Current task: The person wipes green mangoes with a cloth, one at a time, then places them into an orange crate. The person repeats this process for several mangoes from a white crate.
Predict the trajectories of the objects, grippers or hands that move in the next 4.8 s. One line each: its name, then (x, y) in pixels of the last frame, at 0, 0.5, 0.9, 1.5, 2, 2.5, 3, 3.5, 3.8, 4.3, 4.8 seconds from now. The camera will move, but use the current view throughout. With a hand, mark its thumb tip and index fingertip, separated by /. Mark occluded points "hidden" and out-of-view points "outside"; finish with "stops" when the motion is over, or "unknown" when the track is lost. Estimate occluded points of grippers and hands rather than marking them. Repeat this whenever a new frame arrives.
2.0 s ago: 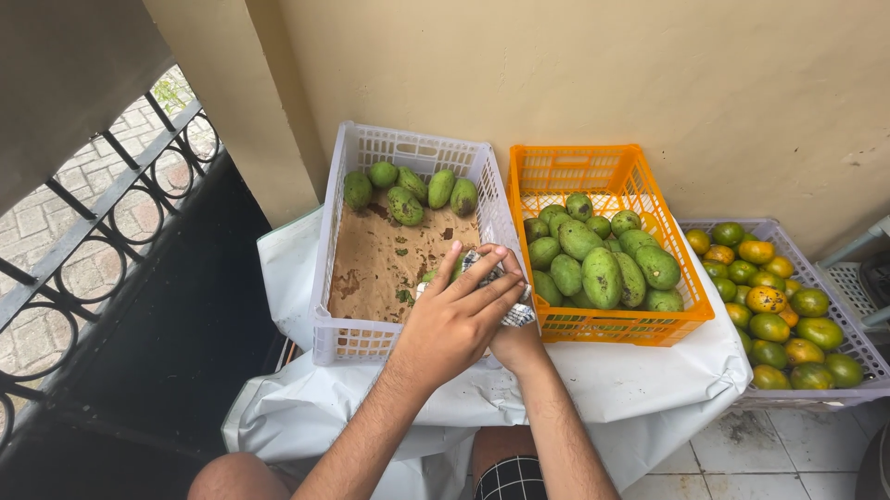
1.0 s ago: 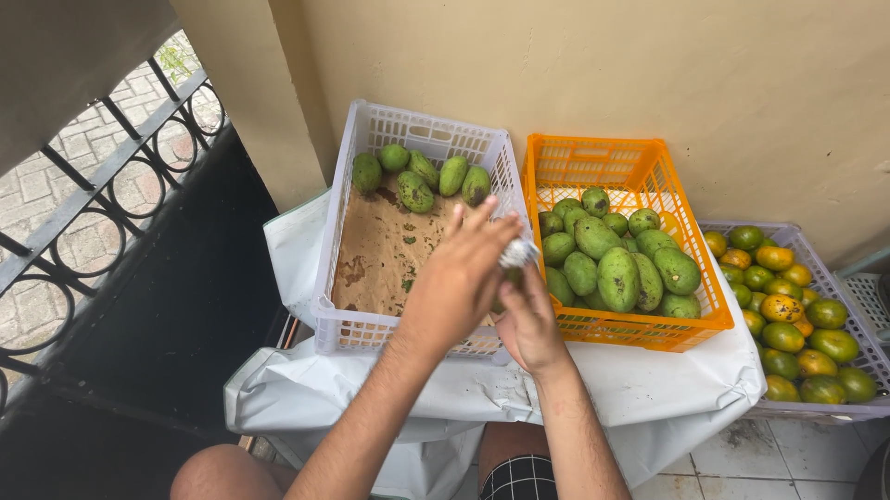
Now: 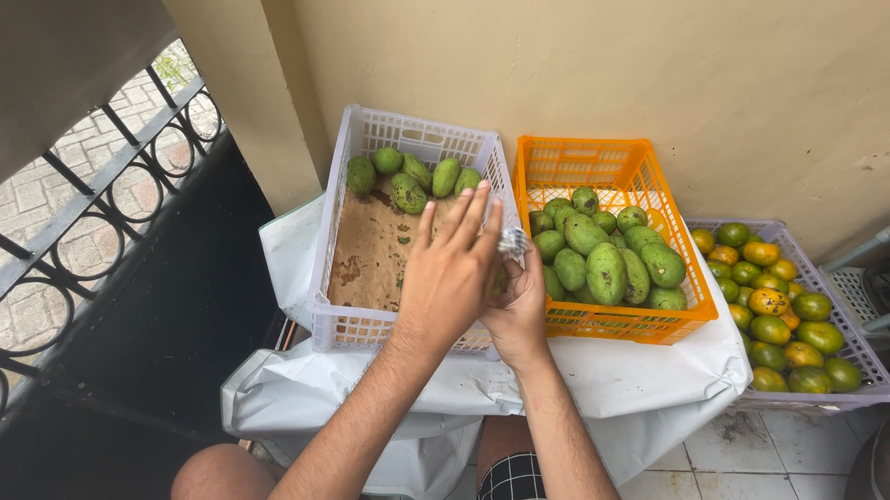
checkered cloth: (512, 243) (507, 232) (515, 252) (486, 219) (506, 260) (475, 263) (446, 266) (419, 268) (415, 265) stops
streaked green mango: (498, 278) (509, 262) (508, 259) (507, 255) (487, 311) (511, 264) (614, 208) hidden hidden hidden (610, 222)
green mango: (585, 233) (585, 233) (585, 233) (585, 233) (585, 233) (585, 233) (585, 233) (590, 231) (584, 217) (546, 191) (542, 193)
dark-spotted green mango: (585, 200) (585, 200) (585, 200) (585, 200) (585, 200) (585, 200) (585, 200) (585, 200) (585, 200) (577, 205) (569, 209)
left hand: (493, 251)/(500, 203) (504, 250)/(511, 204) (512, 252)/(507, 232) (480, 215)/(480, 228) (493, 267)/(498, 240) (423, 264)/(409, 280) (429, 267)/(410, 270) (433, 268)/(410, 270) (429, 264)/(409, 268) (431, 256)/(406, 260) (432, 257)/(405, 262)
right hand: (453, 296)/(504, 235) (526, 271)/(523, 238) (529, 260)/(482, 235) (518, 267)/(508, 230) (504, 280)/(467, 288) (515, 255)/(511, 228) (600, 213)/(607, 190) (585, 235)/(594, 213) (580, 225)/(585, 202) (546, 198)/(541, 177) (566, 223)/(561, 196)

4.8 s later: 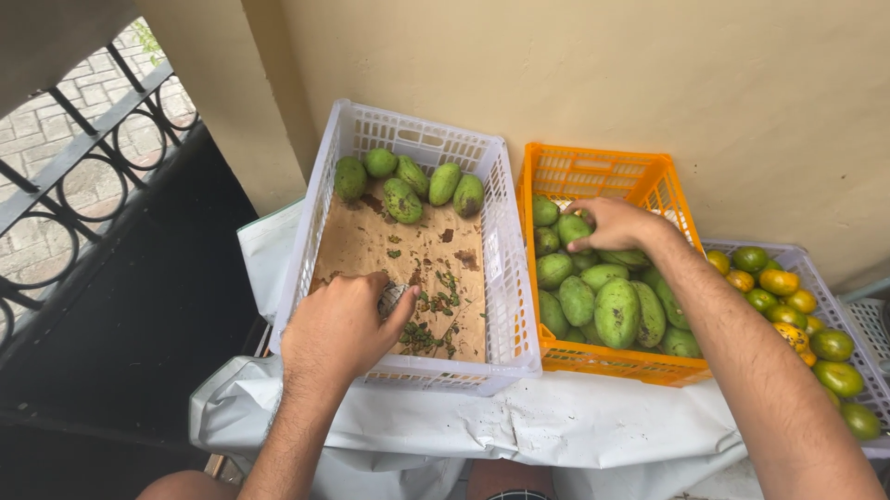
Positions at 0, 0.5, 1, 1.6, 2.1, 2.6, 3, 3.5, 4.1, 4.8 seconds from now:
checkered cloth: (394, 296) (389, 293) (515, 240) (543, 232) (561, 227) hidden hidden hidden hidden hidden
streaked green mango: (626, 256) (626, 256) (626, 256) (626, 256) (626, 256) (613, 247) (595, 209) stops
dark-spotted green mango: (574, 229) (583, 249) (583, 249) (583, 249) (583, 249) (583, 249) (583, 249) (582, 250) hidden hidden
blemished green mango: (647, 246) (647, 246) (647, 246) (649, 194) (620, 203) (639, 212) stops
oval green mango: (576, 300) (576, 300) (576, 300) (576, 300) (576, 300) (576, 300) (576, 300) (576, 300) (583, 290) (591, 278)
smooth green mango: (604, 276) (604, 276) (604, 276) (604, 276) (604, 276) (604, 276) (604, 276) (603, 279) (604, 222) (578, 231)
left hand: (411, 297)/(382, 295) (410, 291)/(387, 294) (517, 255)/(520, 228) (565, 279)/(554, 259) (571, 245)/(562, 212) (552, 236)/(565, 199) (548, 230)/(553, 202) (588, 277)/(552, 282) (559, 271)/(574, 227) (564, 279)/(580, 235)
right hand: (570, 247)/(566, 214) (579, 207)/(576, 186) (587, 316)/(615, 269) (629, 215)/(648, 178) (611, 206)/(614, 203) (602, 249)/(605, 226) (591, 226)/(598, 201) (591, 299)/(598, 265) (599, 239)/(614, 212) (569, 291)/(592, 260)

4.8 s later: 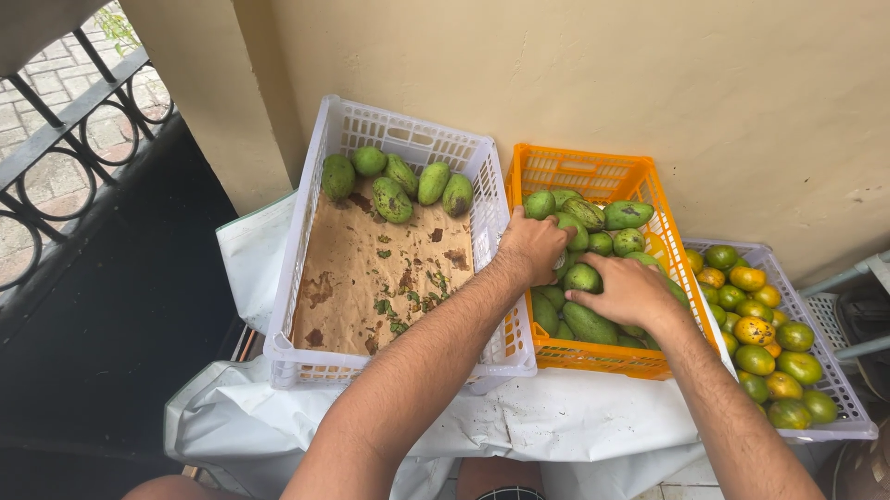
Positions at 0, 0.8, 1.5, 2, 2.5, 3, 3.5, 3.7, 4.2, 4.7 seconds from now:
blemished green mango: (627, 214) (627, 214) (627, 214) (627, 214) (627, 214) (620, 214) (606, 194) (609, 204) (611, 179) (613, 178)
long green mango: (664, 299) (664, 299) (643, 272) (633, 244) (644, 274) (639, 271) (639, 271) (639, 271) hidden hidden
left hand: (554, 279)/(568, 236) (554, 273)/(554, 268) (577, 289)/(555, 264) (567, 305)/(577, 279) (552, 251)/(555, 216) (552, 252)/(535, 224) (552, 250)/(533, 236) (552, 249)/(533, 237) (554, 251)/(534, 235) (553, 252)/(530, 246)
right hand: (562, 291)/(582, 260) (580, 334)/(581, 300) (619, 295)/(652, 265) (618, 253)/(626, 221) (645, 257)/(653, 227) (636, 224)/(622, 194) (607, 207)/(618, 185) (623, 202)/(623, 204) (602, 189)/(624, 165) (566, 202)/(575, 188)

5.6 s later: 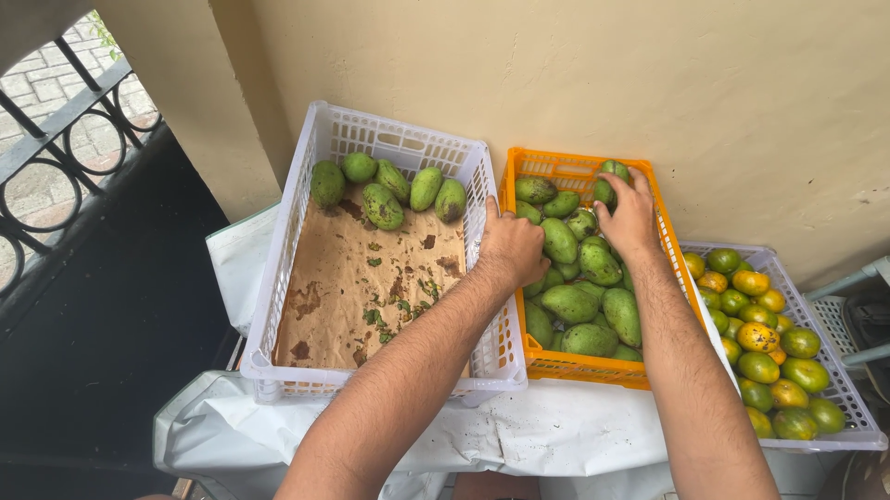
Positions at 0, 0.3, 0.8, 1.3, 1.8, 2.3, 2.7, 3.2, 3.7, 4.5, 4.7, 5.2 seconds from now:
checkered cloth: hidden hidden hidden hidden hidden hidden hidden (549, 259) (540, 273) (542, 288) (551, 282) (550, 277)
large green mango: (622, 315) (622, 315) (622, 315) (622, 315) (622, 315) (622, 315) (622, 315) (622, 315) (622, 315) (622, 315) (621, 315) (607, 290)
blemished green mango: (610, 181) (594, 188) (592, 194) stops
smooth green mango: (559, 240) (559, 240) (559, 240) (558, 234) (571, 208) stops
left hand: (546, 261)/(521, 258) (546, 260)/(521, 257) (547, 260)/(521, 257) (540, 278)/(521, 255) (551, 260)/(544, 228) (570, 240)/(550, 228) (537, 289)/(530, 280) (562, 271)/(556, 270) (547, 286)/(552, 277) (525, 299)/(543, 309) (544, 293)/(550, 294) (542, 288)/(546, 268)
right hand: (599, 203)/(600, 174) (589, 208)/(585, 178) (594, 216)/(575, 203) (561, 259)/(556, 215) (562, 220)/(576, 196) (575, 211)/(574, 196) (585, 253)/(599, 237) (559, 262)/(570, 221) (596, 295)/(580, 269) (603, 250)/(623, 251) (602, 308)/(633, 288) (613, 311)/(604, 266)

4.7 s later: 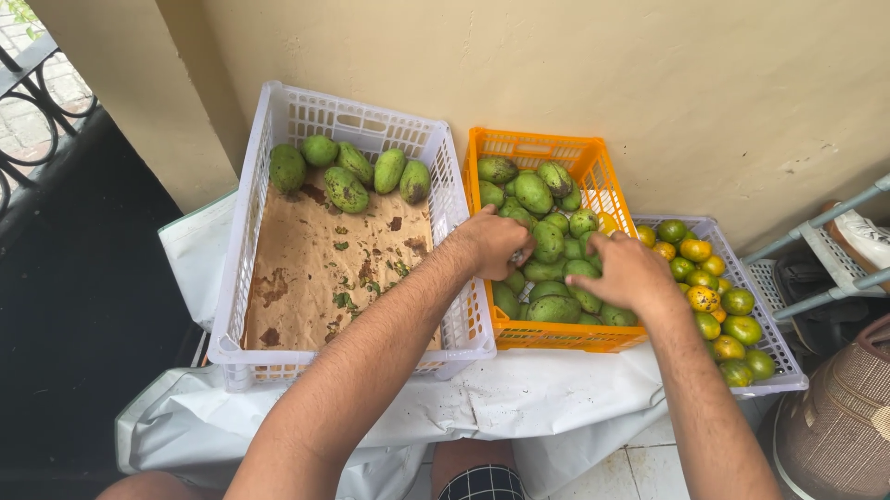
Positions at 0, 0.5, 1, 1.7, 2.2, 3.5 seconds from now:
checkered cloth: (517, 257) (517, 253) (526, 252) (524, 277) stops
large green mango: (583, 285) (570, 261) (601, 250) hidden hidden hidden
left hand: (511, 268)/(517, 269) (510, 263)/(513, 245) (527, 273)/(538, 243) (524, 294)/(551, 265) (528, 289)/(550, 265) (527, 287)/(549, 266)
right hand: (565, 278)/(592, 259) (575, 281)/(566, 239) (550, 277)/(534, 250) (589, 272)/(593, 230) (604, 319)/(600, 259) (615, 273)/(584, 221)

